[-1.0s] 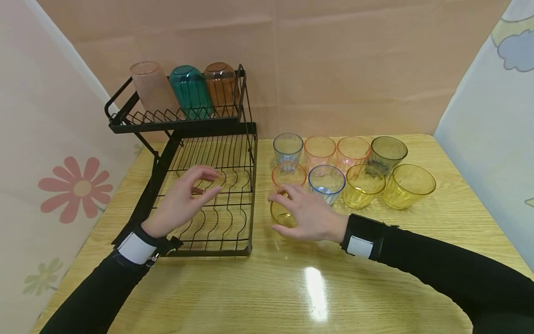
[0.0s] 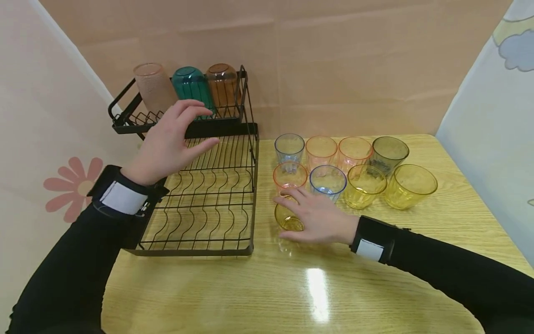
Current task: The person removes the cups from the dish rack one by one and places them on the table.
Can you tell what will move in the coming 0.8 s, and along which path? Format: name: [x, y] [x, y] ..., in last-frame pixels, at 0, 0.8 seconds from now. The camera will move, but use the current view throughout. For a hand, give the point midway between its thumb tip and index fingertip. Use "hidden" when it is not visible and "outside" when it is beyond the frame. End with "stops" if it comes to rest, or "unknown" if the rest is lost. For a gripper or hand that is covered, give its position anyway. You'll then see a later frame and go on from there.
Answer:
left hand: [216, 125] [216, 53]
right hand: [281, 218] [319, 200]

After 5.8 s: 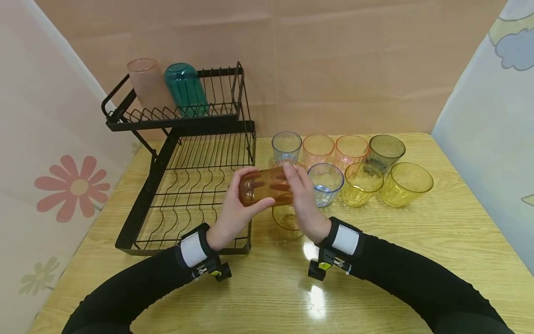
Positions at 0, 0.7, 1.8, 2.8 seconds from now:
brown transparent cup: [267, 186] [328, 180] [330, 214] [329, 215]
left hand: [269, 184] [244, 210] [151, 136] [165, 40]
right hand: [288, 168] [334, 167] [322, 214] [326, 204]

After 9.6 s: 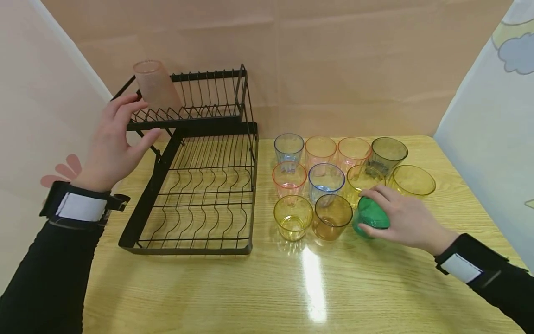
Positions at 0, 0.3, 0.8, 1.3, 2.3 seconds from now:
left hand: [152, 116] [134, 105] [94, 89] [80, 64] [138, 46]
right hand: [367, 214] [364, 215] [373, 204] [382, 168] [322, 170]

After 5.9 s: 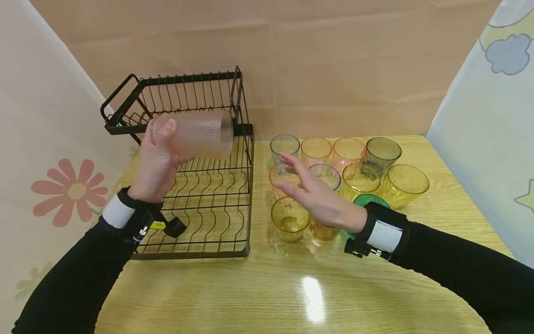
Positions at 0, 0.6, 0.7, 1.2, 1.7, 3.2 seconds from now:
frosted pink tall cup: [196, 135] [262, 172] [268, 172] [305, 176] [323, 177] [422, 203]
left hand: [175, 118] [246, 159] [252, 159] [291, 169] [312, 170] [183, 188]
right hand: [284, 167] [309, 164] [315, 161] [336, 146] [353, 147] [429, 190]

